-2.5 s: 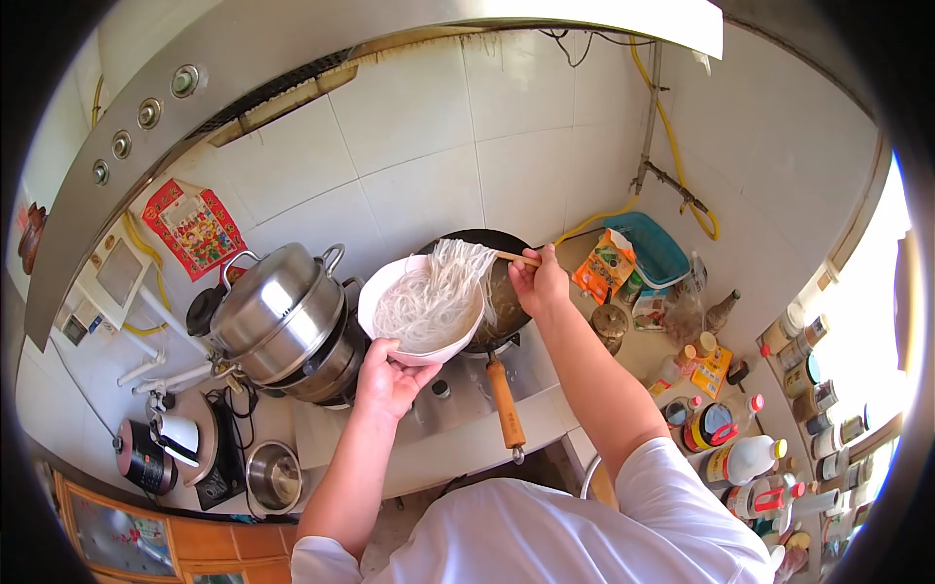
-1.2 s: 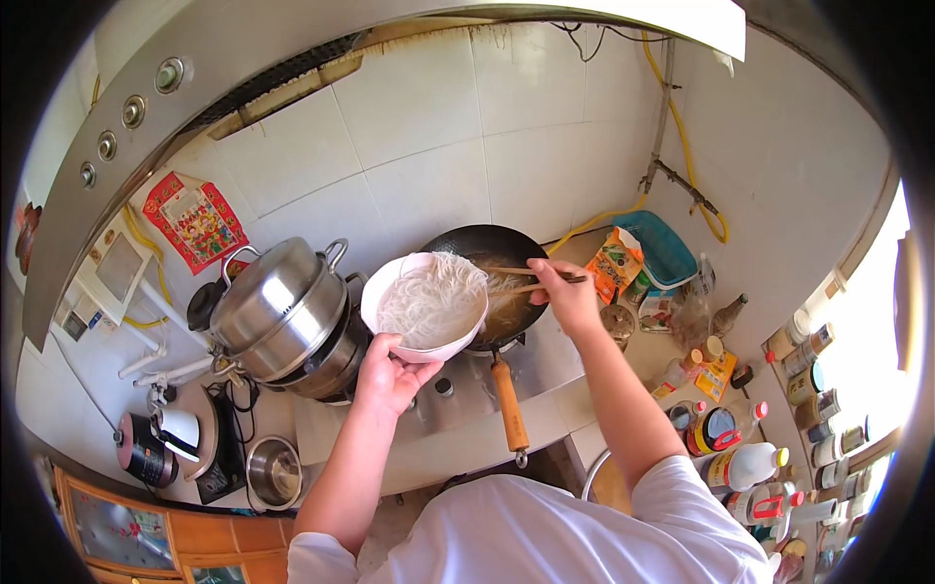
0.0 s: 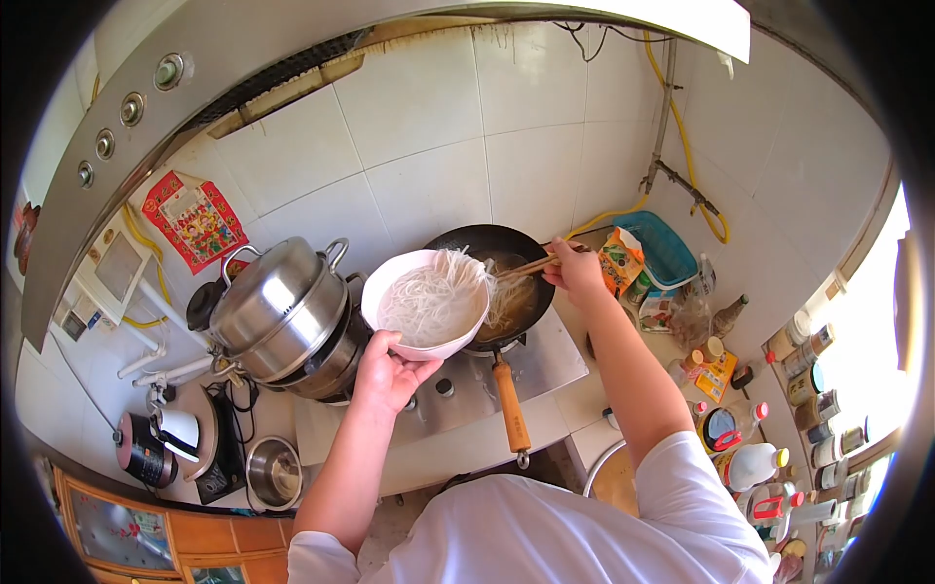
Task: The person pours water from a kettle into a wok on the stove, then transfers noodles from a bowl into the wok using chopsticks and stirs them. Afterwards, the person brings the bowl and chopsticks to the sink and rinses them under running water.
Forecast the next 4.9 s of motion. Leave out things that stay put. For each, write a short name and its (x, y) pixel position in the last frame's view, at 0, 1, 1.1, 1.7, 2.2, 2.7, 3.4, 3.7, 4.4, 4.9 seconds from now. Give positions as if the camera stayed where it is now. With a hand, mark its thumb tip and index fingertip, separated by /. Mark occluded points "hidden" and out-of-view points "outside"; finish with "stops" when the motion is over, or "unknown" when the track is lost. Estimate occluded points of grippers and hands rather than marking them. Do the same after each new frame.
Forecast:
pair of wooden chopsticks: (526, 269) (514, 216) (524, 210) (524, 274) (531, 245) (533, 239) (461, 301) (473, 302) (465, 274) (487, 217)
white noodles: (443, 292) (434, 311) (432, 312) (426, 309) (426, 315) (420, 315) (415, 322) (416, 325) (428, 301) (456, 256)
left hand: (396, 328)/(414, 322) (395, 336)/(411, 329) (391, 337)/(409, 330) (391, 331)/(406, 324) (393, 344)/(407, 332) (388, 345)/(404, 333) (400, 343)/(417, 330) (397, 342)/(415, 329) stops
right hand: (562, 233)/(554, 248) (565, 203)/(541, 212) (575, 195)/(551, 205) (539, 255)/(532, 258) (561, 214)/(548, 230) (546, 200)/(547, 214) (454, 267)/(458, 284) (475, 257)/(476, 286) (511, 242)/(496, 260) (545, 201)/(527, 211)

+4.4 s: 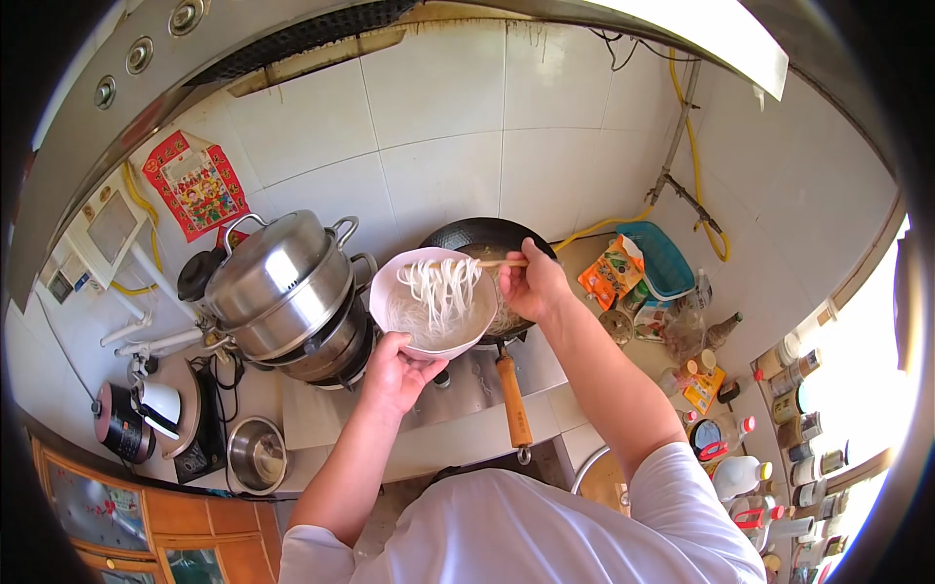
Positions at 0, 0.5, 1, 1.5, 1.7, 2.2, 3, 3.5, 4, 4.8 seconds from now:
pair of wooden chopsticks: (479, 264) (506, 210) (531, 252) (528, 246) (512, 281) (494, 290) (482, 277) (533, 207) (542, 264) (492, 282)
white noodles: (440, 288) (471, 245) (505, 269) (512, 292) (512, 292) (437, 311) (448, 294) (497, 230) (512, 287) (450, 307)
right hand: (529, 237)/(513, 253) (564, 201)/(546, 208) (570, 229)/(556, 241) (551, 217)/(540, 220) (514, 260)/(506, 260) (501, 258)/(495, 276) (528, 247)/(517, 263) (582, 198)/(566, 205) (566, 232)/(559, 246) (490, 259)/(492, 273)

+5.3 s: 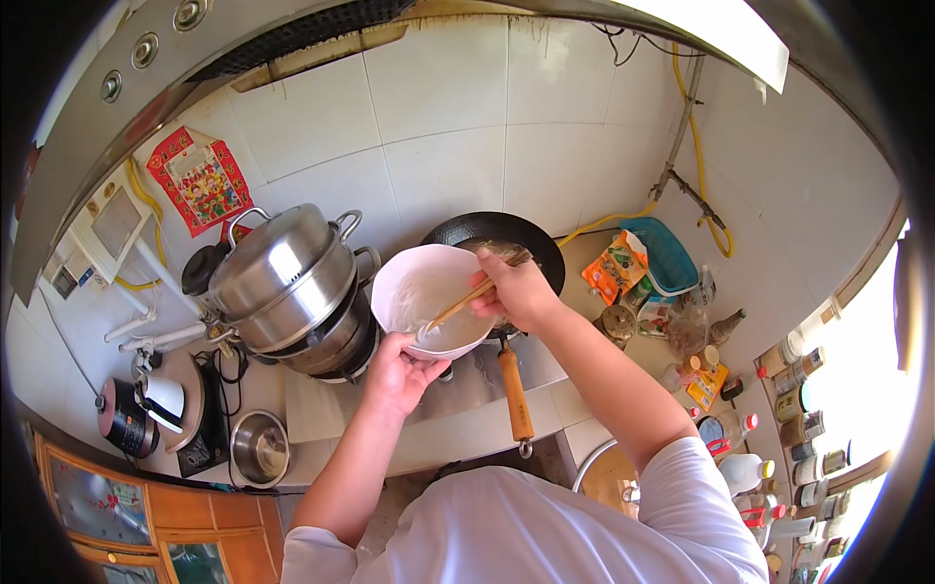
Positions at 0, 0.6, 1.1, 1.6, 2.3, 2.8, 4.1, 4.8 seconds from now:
pair of wooden chopsticks: (470, 296) (485, 274) (542, 214) (555, 252) (500, 282) (499, 302) (546, 237) (491, 271)
white noodles: (421, 321) (443, 289) (496, 227) (511, 277) (449, 298) (455, 326) (508, 270) (445, 295)
left hand: (409, 328)/(424, 319) (398, 311)/(413, 307) (406, 319)/(421, 316) (403, 324)/(414, 320) (413, 322)/(427, 316) (411, 321)/(424, 317) (402, 317)/(415, 316) (411, 315)/(425, 313)
right hand: (484, 244)/(477, 268) (537, 242)/(520, 260) (591, 203)/(571, 210) (571, 222)/(566, 236) (507, 250)/(502, 265) (518, 260)/(508, 285) (556, 201)/(559, 219) (496, 239)/(494, 255)

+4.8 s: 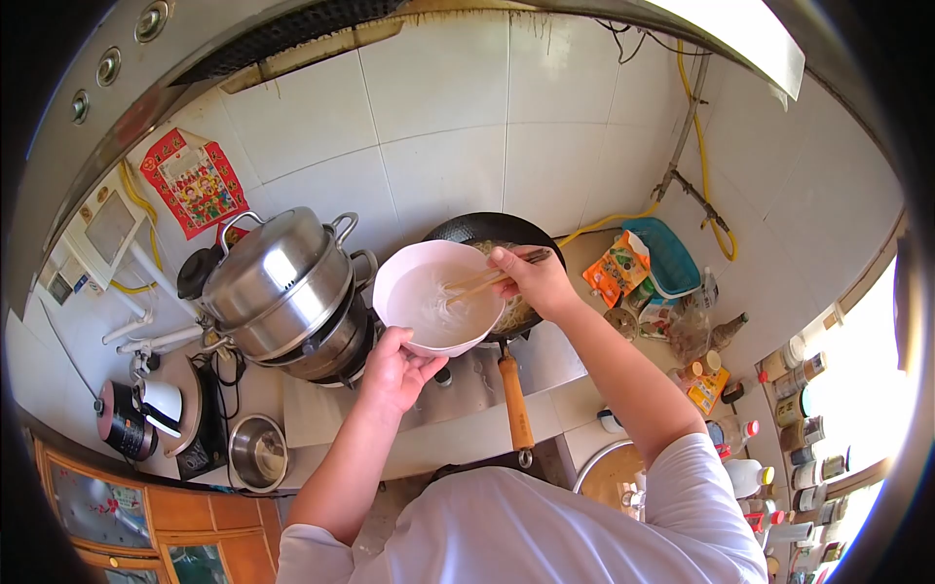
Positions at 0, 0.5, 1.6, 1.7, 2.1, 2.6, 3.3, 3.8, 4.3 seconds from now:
pair of wooden chopsticks: (491, 279) (493, 306) (530, 202) (538, 202) (554, 239) (509, 273) (484, 305) (501, 249) (541, 237)
white noodles: (444, 304) (443, 334) (493, 223) (500, 225) (508, 279) (515, 302) (442, 323) (466, 267) (506, 266)
right hand: (497, 246)/(494, 262) (513, 257)/(504, 285) (582, 183)/(564, 194) (587, 186)/(570, 195) (568, 208)/(566, 225) (507, 250)/(514, 259) (518, 259)/(506, 283) (552, 223)/(536, 237) (581, 208)/(567, 221)

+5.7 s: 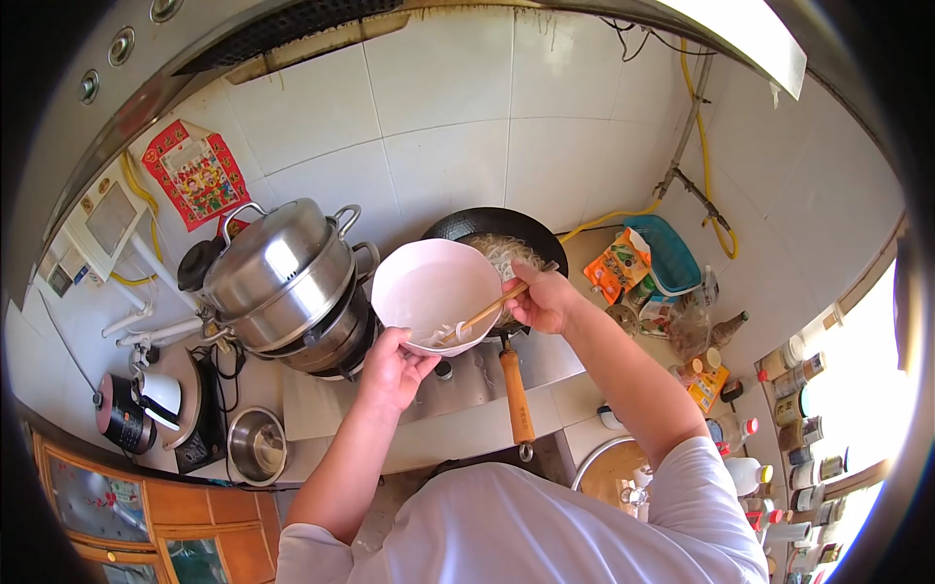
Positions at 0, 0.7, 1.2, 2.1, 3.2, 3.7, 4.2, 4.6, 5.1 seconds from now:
pair of wooden chopsticks: (495, 304) (519, 226) (561, 239) (547, 254) (488, 290) (486, 315) (497, 258) (547, 198) (525, 243)
white noodles: (447, 334) (477, 240) (513, 273) (509, 278) (501, 253) (501, 253) (444, 279) (505, 211) (500, 275)
right hand: (515, 256)/(507, 284) (570, 201)/(554, 214) (586, 204)/(577, 222) (547, 236)/(549, 243) (487, 258)/(486, 277) (512, 263)/(506, 289) (541, 226)/(528, 244) (595, 185)/(581, 193) (536, 205)/(534, 217)

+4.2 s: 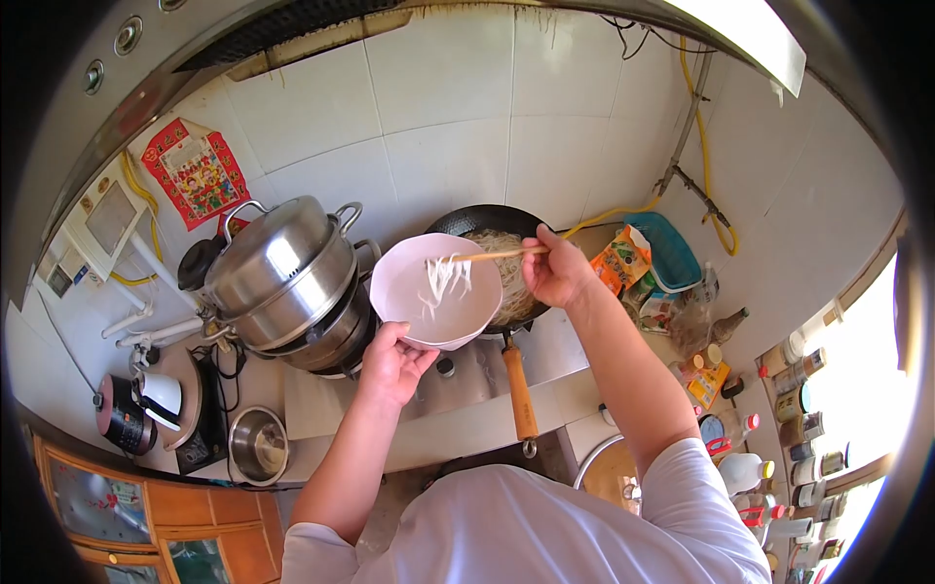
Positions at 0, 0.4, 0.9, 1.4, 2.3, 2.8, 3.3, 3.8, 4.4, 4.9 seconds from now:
pair of wooden chopsticks: (500, 254) (549, 194) (529, 239) (495, 271) (478, 268) (542, 211) (503, 264) (478, 280) (484, 271) (559, 223)
white noodles: (447, 276) (507, 208) (504, 271) stops
right hand: (543, 223)/(531, 240) (597, 182)/(583, 190) (539, 201)/(538, 213) (507, 229)/(504, 251) (527, 225)/(517, 246) (587, 180)/(574, 192) (502, 236)/(510, 246) (484, 233)/(484, 262) (533, 228)/(523, 249) (586, 183)/(574, 200)

